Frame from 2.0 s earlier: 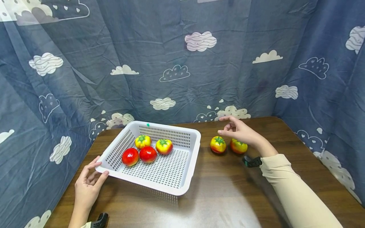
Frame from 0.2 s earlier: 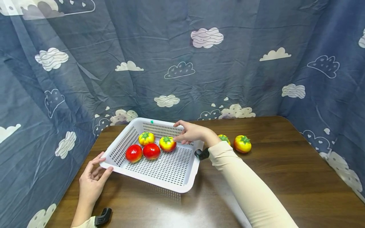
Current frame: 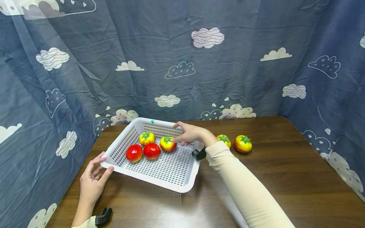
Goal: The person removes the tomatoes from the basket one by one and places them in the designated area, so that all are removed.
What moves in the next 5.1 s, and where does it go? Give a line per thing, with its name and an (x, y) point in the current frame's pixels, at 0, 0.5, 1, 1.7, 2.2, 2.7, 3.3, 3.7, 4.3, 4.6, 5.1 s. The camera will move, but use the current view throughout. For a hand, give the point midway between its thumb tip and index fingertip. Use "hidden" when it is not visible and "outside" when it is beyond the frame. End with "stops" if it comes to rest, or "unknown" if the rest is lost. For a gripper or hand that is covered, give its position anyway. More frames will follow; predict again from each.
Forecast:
yellow and red tomato: (168, 144) (168, 144) (167, 144) (167, 144) (167, 144) (167, 144) (166, 141) (168, 138) (174, 137) (176, 138) (177, 139)
right hand: (178, 135) (175, 137) (173, 139) (171, 142) (172, 142) (171, 142) (172, 141) (174, 138) (180, 137) (181, 137) (183, 138)

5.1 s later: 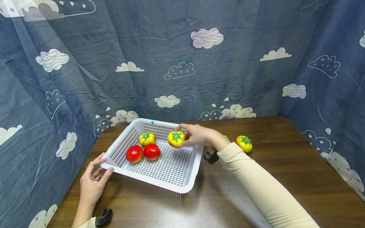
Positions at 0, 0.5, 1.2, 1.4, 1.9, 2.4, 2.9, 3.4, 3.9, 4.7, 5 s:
yellow and red tomato: (177, 139) (178, 140) (184, 137) (187, 135) (193, 133) (201, 132) (207, 130) (216, 128) (228, 127) (247, 129) (254, 132)
right hand: (183, 138) (184, 139) (190, 136) (193, 135) (199, 132) (207, 131) (213, 131) (223, 129) (234, 128) (253, 128) (259, 130)

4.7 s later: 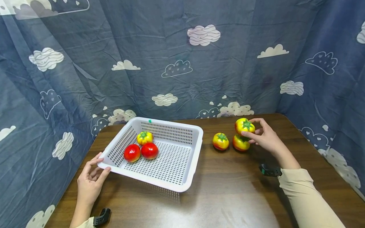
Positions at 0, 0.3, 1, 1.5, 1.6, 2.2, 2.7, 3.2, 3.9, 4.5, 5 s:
yellow and red tomato: (245, 127) (252, 130) (260, 137) (261, 140) (260, 141) (260, 142) stops
right hand: (250, 126) (257, 128) (266, 135) (267, 139) (267, 139) (266, 141) (267, 142) (267, 143) (271, 140) (262, 122) (232, 118)

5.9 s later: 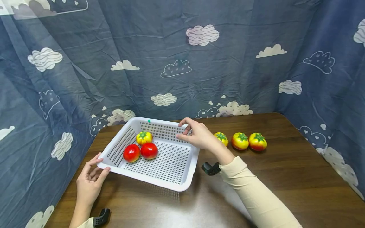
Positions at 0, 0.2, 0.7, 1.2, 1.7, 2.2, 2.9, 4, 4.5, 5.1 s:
yellow and red tomato: (149, 151) (149, 151) (149, 151) (149, 151) (148, 150) (149, 150) (147, 151) (152, 147) (153, 143) (155, 141)
right hand: (184, 131) (175, 133) (160, 138) (153, 148) (153, 150) (153, 149) (153, 150) (154, 145) (156, 140) (158, 139)

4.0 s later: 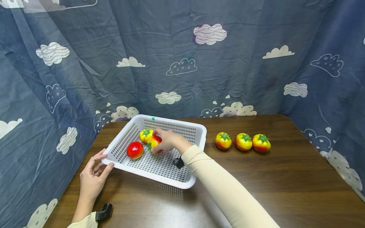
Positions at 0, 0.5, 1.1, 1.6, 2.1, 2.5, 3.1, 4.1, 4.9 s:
yellow and red tomato: (155, 144) (157, 140) (159, 139) (164, 139) (171, 138) (176, 138) (182, 139) (203, 143) (218, 147)
right hand: (158, 142) (160, 138) (163, 137) (169, 137) (177, 135) (182, 136) (189, 137) (211, 140) (226, 144)

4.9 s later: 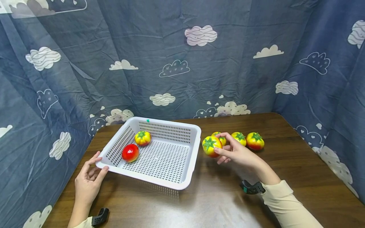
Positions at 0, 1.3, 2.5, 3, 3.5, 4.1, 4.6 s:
yellow and red tomato: (212, 146) (221, 157) stops
right hand: (220, 144) (226, 153) (230, 156) (230, 155) (230, 154) (231, 154) (231, 146)

